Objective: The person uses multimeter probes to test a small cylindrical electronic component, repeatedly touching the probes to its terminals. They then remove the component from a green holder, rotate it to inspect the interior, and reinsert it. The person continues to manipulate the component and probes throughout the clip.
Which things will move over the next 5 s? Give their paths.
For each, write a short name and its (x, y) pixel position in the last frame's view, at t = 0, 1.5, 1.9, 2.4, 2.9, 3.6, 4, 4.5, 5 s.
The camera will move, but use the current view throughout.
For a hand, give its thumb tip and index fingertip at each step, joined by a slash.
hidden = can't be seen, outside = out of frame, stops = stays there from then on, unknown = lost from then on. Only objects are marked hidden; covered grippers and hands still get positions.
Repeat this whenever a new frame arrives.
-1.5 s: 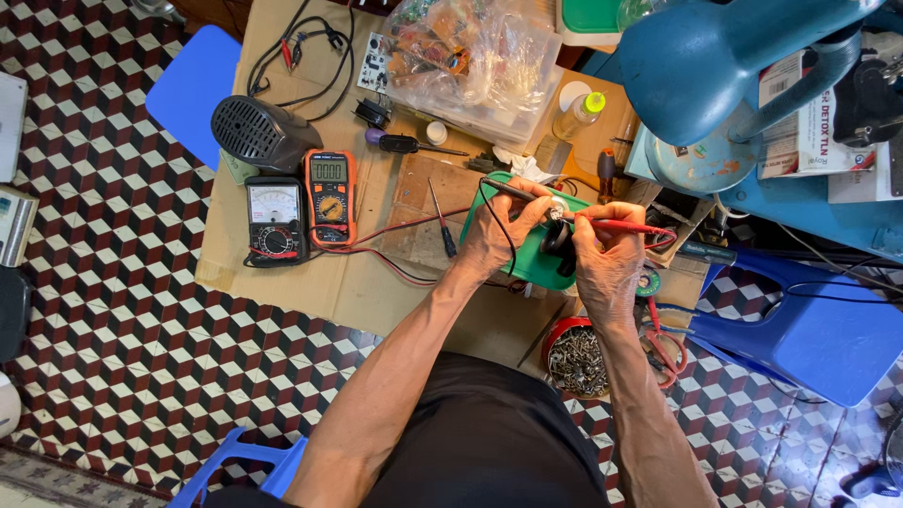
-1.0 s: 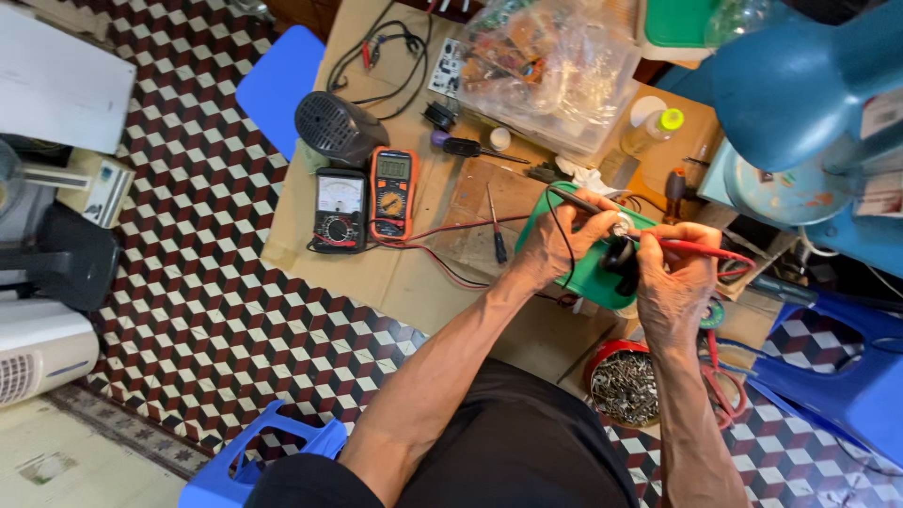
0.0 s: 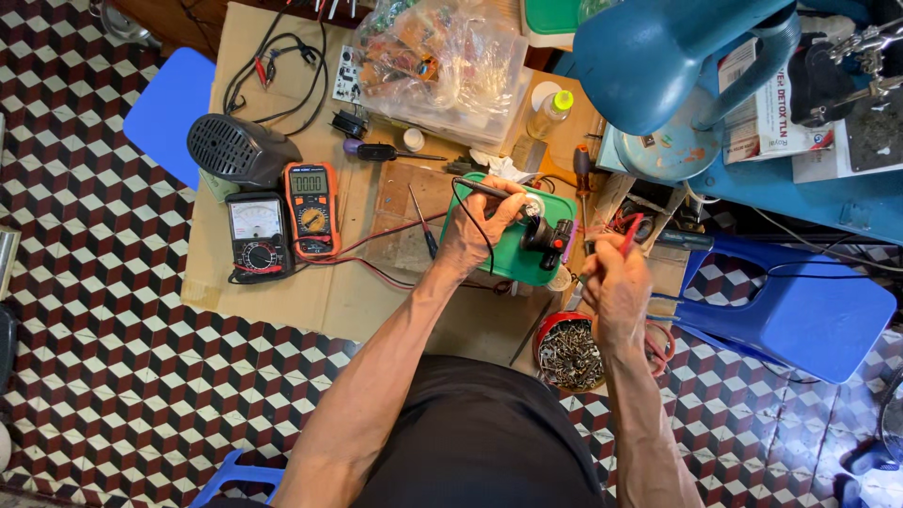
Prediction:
black multimeter probe: (484, 188) (484, 189) (486, 189) (485, 190) (488, 187) (490, 189) (505, 185) stops
red multimeter probe: (628, 240) (591, 204) (588, 209) (589, 210) (584, 207) (579, 211) (602, 209) (600, 218) (600, 219)
left hand: (518, 199)/(519, 194) (517, 200)/(519, 195) (518, 199)/(520, 195) (520, 199)/(522, 194) (520, 200)/(522, 192) (520, 203)/(524, 197) (536, 200)/(542, 194) stops
right hand: (604, 240)/(594, 238) (561, 205)/(568, 198) (555, 207)/(566, 200) (556, 211)/(566, 204) (551, 208)/(562, 202) (548, 208)/(561, 204) (569, 209)/(581, 207) (567, 214)/(577, 212) (565, 214)/(575, 212)

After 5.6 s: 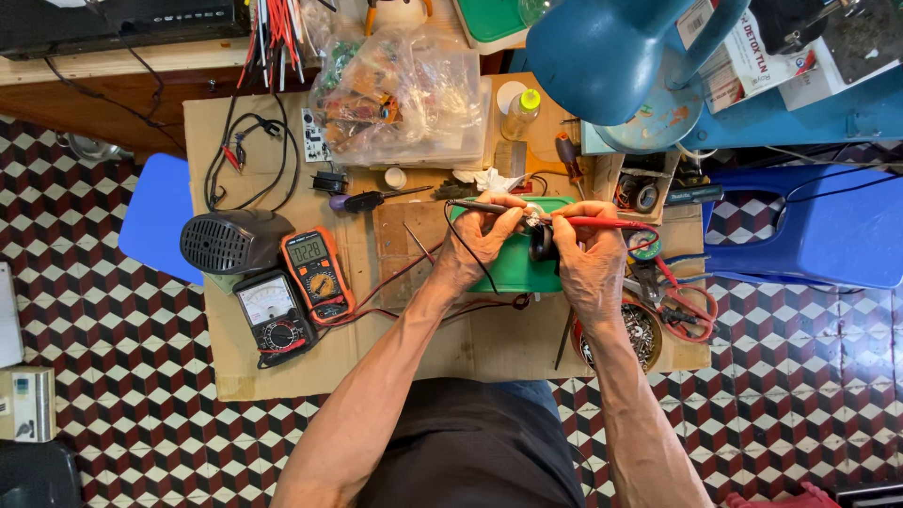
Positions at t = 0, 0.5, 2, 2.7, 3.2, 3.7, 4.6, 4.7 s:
black multimeter probe: (483, 207) (479, 210) (474, 212) (418, 258) (448, 276) (415, 303) stops
red multimeter probe: (591, 222) (585, 226) (586, 228) (631, 288) (557, 339) (556, 324) stops
black headlamp housing with purple battery: (542, 243) (542, 243) (542, 243) (542, 243) (542, 243) (577, 249) (595, 264) (602, 262)
silver LED reflector cup: (533, 216) (533, 216) (533, 216) (533, 216) (533, 216) (546, 233) (598, 264) (612, 268)
left hand: (516, 213)/(523, 210) (512, 214)/(517, 210) (511, 215)/(515, 211) (440, 245)/(444, 230) (413, 282)/(427, 252) (547, 260)/(560, 220) (603, 296)/(616, 273) (615, 299)/(617, 266)
right hand: (559, 218)/(568, 213) (552, 222)/(561, 217) (553, 221)/(563, 214) (642, 271)/(620, 281) (539, 338)/(547, 356) (579, 279)/(585, 223) (583, 282)/(585, 236) (589, 286)/(590, 227)

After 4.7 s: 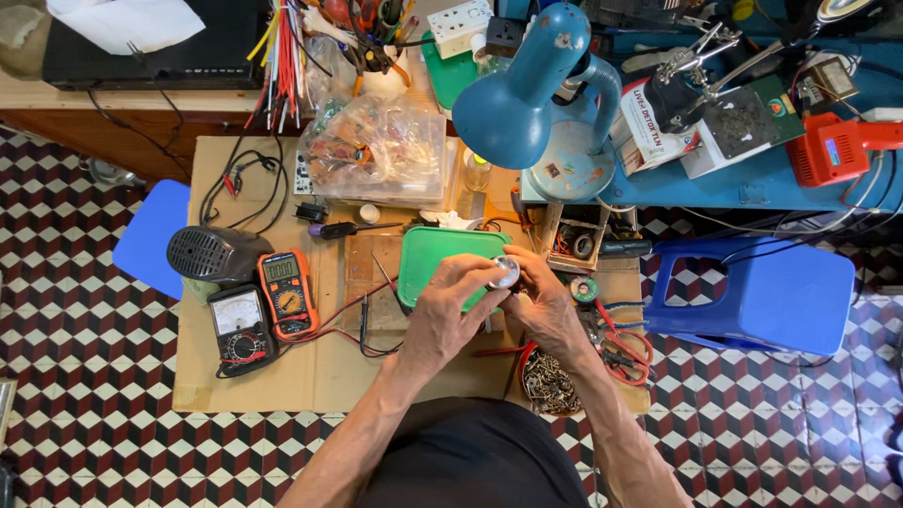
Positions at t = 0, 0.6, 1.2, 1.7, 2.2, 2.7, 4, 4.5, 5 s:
black headlamp housing with purple battery: (516, 282) (499, 286) (479, 277) (464, 269) (456, 269) (479, 278) (494, 290) (479, 284) (471, 286)
silver LED reflector cup: (504, 272) (498, 275) (463, 270) (442, 261) (433, 263) (459, 281) (475, 283) (440, 278) (430, 283)
left hand: (504, 297)/(501, 267) (503, 293)/(487, 253) (465, 287)/(454, 259) (449, 269)/(439, 249) (438, 261)/(440, 252) (470, 300)/(457, 264) (481, 306)/(469, 253) (429, 284)/(436, 258) (412, 286)/(429, 265)
right hand: (500, 297)/(504, 250) (496, 296)/(496, 254) (478, 294)/(477, 255) (528, 261)/(532, 247) (496, 275)/(503, 257) (490, 271)/(490, 259) (507, 270)/(490, 263) (500, 265)/(492, 260) (492, 265)/(485, 261)

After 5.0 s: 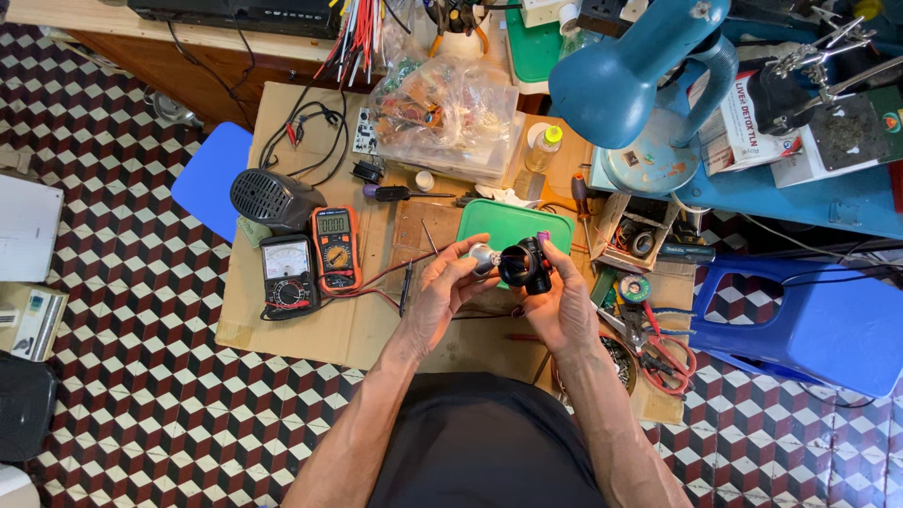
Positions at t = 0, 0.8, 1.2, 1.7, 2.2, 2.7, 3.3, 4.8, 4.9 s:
black headlamp housing with purple battery: (526, 265) (531, 269) (532, 266) (539, 245) (542, 217) (543, 206) stops
silver LED reflector cup: (483, 258) (502, 272) (504, 270) (507, 225) (521, 190) (528, 184) (530, 182) (523, 176) (523, 177)
left hand: (469, 257)/(486, 239) (494, 295)/(502, 252) (500, 292)/(502, 254) (493, 225)/(511, 217) (503, 184)/(516, 197) (510, 174)/(525, 188) (512, 169)/(532, 183) (516, 175)/(526, 176) (515, 175)/(526, 178)
right hand: (551, 246)/(543, 242) (550, 245)/(541, 244) (552, 244)/(542, 241) (565, 227)/(551, 223) (570, 200)/(554, 203) (573, 189)/(557, 186) (572, 190)/(551, 188) stops

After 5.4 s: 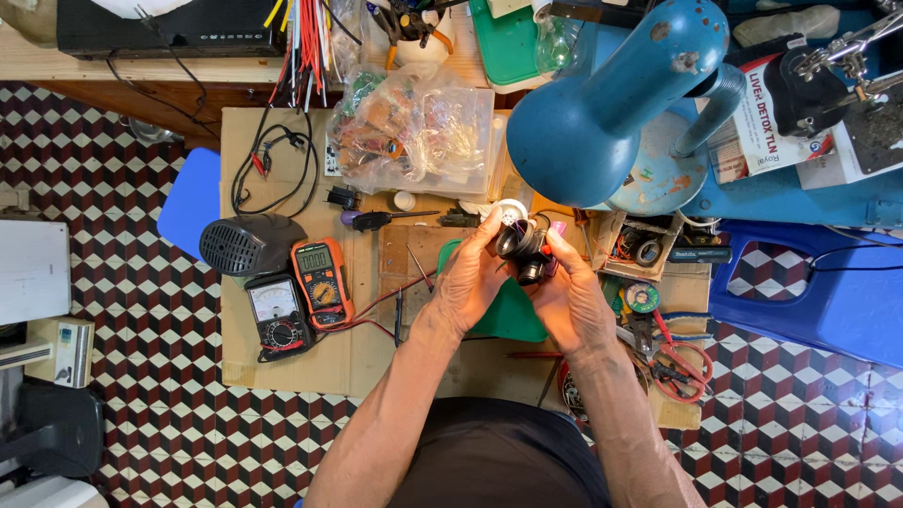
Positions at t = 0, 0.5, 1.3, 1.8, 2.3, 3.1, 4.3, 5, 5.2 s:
black headlamp housing with purple battery: (525, 250) (524, 251) (524, 251) (524, 252) (523, 252) (523, 253) (527, 251) (537, 266) (540, 264)
silver LED reflector cup: (509, 214) (508, 216) (507, 216) (507, 217) (505, 218) (505, 219) (505, 219) (524, 240) (529, 237)
left hand: (491, 212)/(514, 211) (491, 214)/(515, 213) (490, 215)/(513, 215) (489, 217)/(512, 215) (489, 219)/(510, 215) (487, 219)/(509, 217) (491, 221)/(510, 218) (522, 263)/(518, 197) (527, 261)/(523, 194)

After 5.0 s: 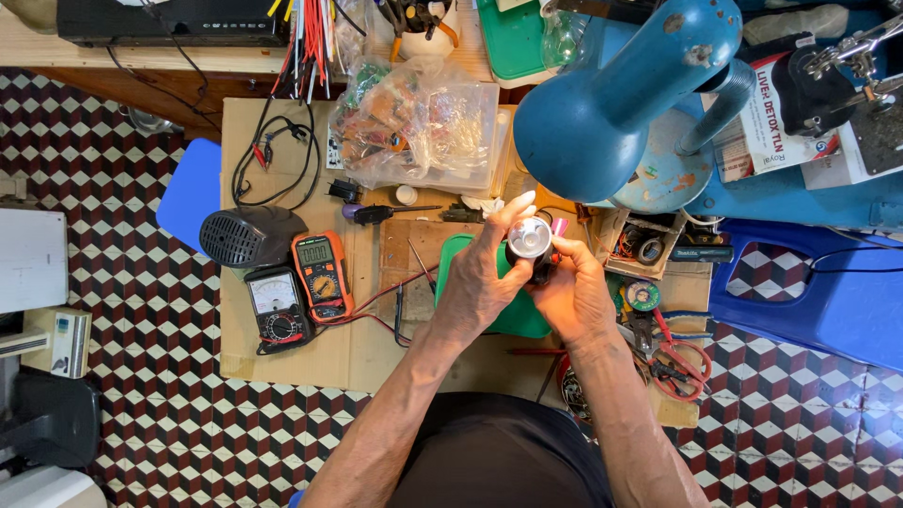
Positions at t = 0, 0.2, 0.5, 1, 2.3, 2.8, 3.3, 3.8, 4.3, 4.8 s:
black headlamp housing with purple battery: (540, 264) (543, 262) (544, 259) (548, 262) (548, 262) (548, 263) (539, 246) (536, 263) (535, 307) (522, 343)
silver LED reflector cup: (529, 237) (534, 235) (542, 229) (548, 232) (549, 234) (549, 235) (508, 213) (510, 233) (509, 313) (502, 352)
left hand: (526, 261)/(524, 194) (531, 259)/(529, 191) (538, 254)/(536, 195) (546, 250)/(542, 201) (549, 251)/(540, 216) (550, 249)/(545, 220) (517, 231)/(521, 224) (509, 251)/(514, 236) (517, 343)/(495, 288) (515, 384)/(504, 323)
right hand: (560, 236)/(544, 226) (562, 234)/(544, 226) (561, 234)/(543, 222) (562, 237)/(546, 223) (563, 235)/(550, 221) (563, 236)/(548, 222) (566, 231)/(548, 223) (564, 244)/(544, 236) (558, 288)/(545, 271) (548, 318)/(525, 299)

